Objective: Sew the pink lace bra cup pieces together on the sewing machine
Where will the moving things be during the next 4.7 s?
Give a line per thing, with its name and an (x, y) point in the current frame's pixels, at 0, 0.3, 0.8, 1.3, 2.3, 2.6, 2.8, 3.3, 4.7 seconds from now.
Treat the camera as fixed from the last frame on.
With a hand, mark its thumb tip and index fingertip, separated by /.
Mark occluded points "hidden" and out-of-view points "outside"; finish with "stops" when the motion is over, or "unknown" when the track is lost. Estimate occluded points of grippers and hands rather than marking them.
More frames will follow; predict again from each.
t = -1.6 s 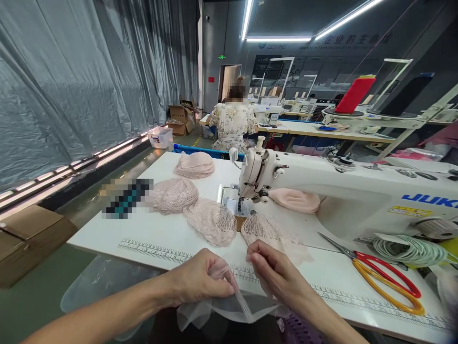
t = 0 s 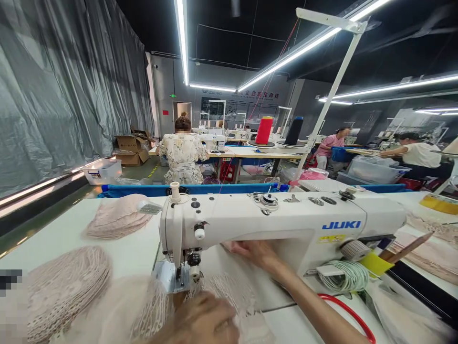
left hand: (216, 337)/(228, 337) (222, 286)/(237, 257) (226, 280)/(230, 261) (224, 283)/(234, 260) (225, 279)/(234, 257) (232, 279)/(238, 265) (234, 278)/(242, 266) (233, 282)/(240, 265) (224, 269)/(235, 250)
right hand: (234, 246)/(235, 238) (235, 247)/(235, 242) (239, 245)/(240, 241) (239, 248)/(242, 249) (251, 254)/(248, 258) (251, 252)/(249, 258) (245, 253)/(247, 257) (247, 250)/(246, 256) (242, 247)/(240, 252)

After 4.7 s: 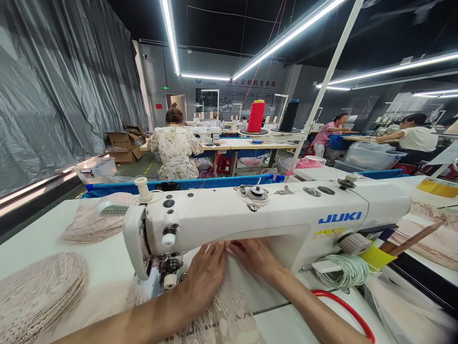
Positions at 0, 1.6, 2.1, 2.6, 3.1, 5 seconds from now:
sheer pink mesh lining piece: hidden hidden hidden (235, 247) (272, 287) hidden
left hand: (214, 268)/(226, 246) (234, 238)/(234, 243) (233, 239)/(233, 246) (225, 239)/(231, 247) (250, 245)/(250, 240) unknown
right hand: (232, 243)/(231, 248) (235, 235)/(233, 243) (238, 239)/(234, 243) (246, 239)/(240, 244) (336, 274)/(320, 267) unknown

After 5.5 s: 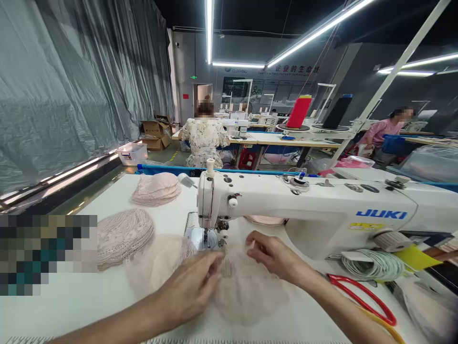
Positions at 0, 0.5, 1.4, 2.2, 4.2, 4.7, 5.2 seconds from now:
pink lace cup piece: (163, 263) (186, 279) (186, 286) (192, 279) (183, 245) (182, 244) (178, 240)
pink lace cup piece: (247, 287) (256, 249) (253, 238) stops
left hand: (218, 276)/(227, 268) (162, 284)/(173, 280) (202, 247)/(200, 253) (199, 245)/(197, 252) (185, 263)/(182, 269) (183, 262)/(175, 275) (199, 255)/(199, 255)
right hand: (250, 254)/(252, 257) (259, 240)/(247, 233) (212, 275)/(204, 276) (222, 259)/(215, 268) unknown

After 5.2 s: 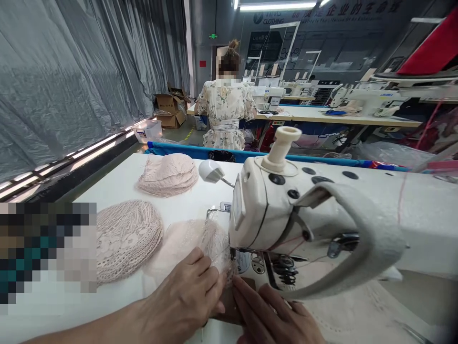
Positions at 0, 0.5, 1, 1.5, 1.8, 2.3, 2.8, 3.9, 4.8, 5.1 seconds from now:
pink lace cup piece: (193, 250) (194, 248) (195, 246) (197, 229) (191, 264) (195, 264) (196, 265) (198, 266) (200, 253) (200, 238)
left hand: (227, 292)/(225, 288) (231, 293)/(228, 296) (231, 286)/(222, 295) (227, 268)/(223, 259) outside/(226, 320) outside/(242, 284) outside/(236, 298) outside/(245, 289) (257, 336)/(244, 290) (240, 292)/(229, 280)

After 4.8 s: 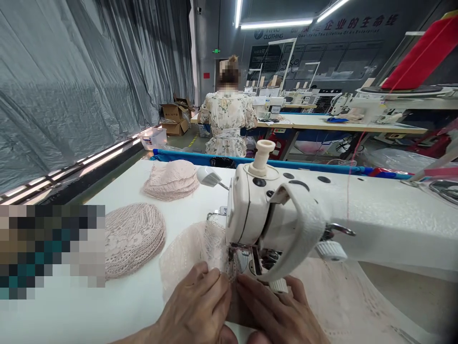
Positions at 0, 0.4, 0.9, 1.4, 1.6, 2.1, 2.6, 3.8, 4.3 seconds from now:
pink lace cup piece: (199, 253) (199, 239) (188, 266) (216, 331) outside outside (208, 333) (224, 269) (223, 272)
left hand: (250, 331)/(238, 288) (236, 291)/(225, 279) (245, 343)/(228, 289) outside (237, 342)/(238, 280) (235, 324)/(230, 314) (223, 281)/(225, 284) outside/(229, 333) (224, 292)/(228, 303)
right hand: (243, 340)/(236, 288) (241, 331)/(236, 281) (250, 319)/(241, 284) (246, 323)/(237, 299) (251, 324)/(238, 301) (247, 307)/(237, 307) (238, 328)/(227, 311) (245, 333)/(238, 327) (251, 307)/(235, 306)

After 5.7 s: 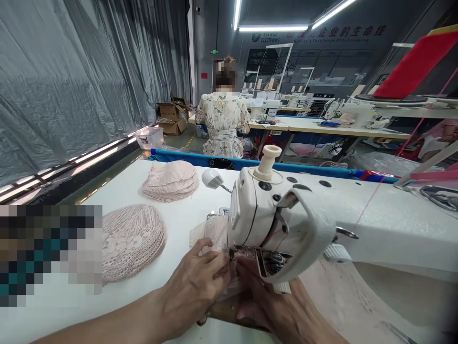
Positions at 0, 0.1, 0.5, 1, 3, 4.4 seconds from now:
left hand: (230, 277)/(232, 278) (229, 275)/(231, 275) (229, 279)/(235, 279) (225, 283)/(227, 287) unknown
right hand: (234, 292)/(230, 268) (237, 288)/(230, 266) (247, 298)/(244, 281) (247, 302)/(244, 284) unknown

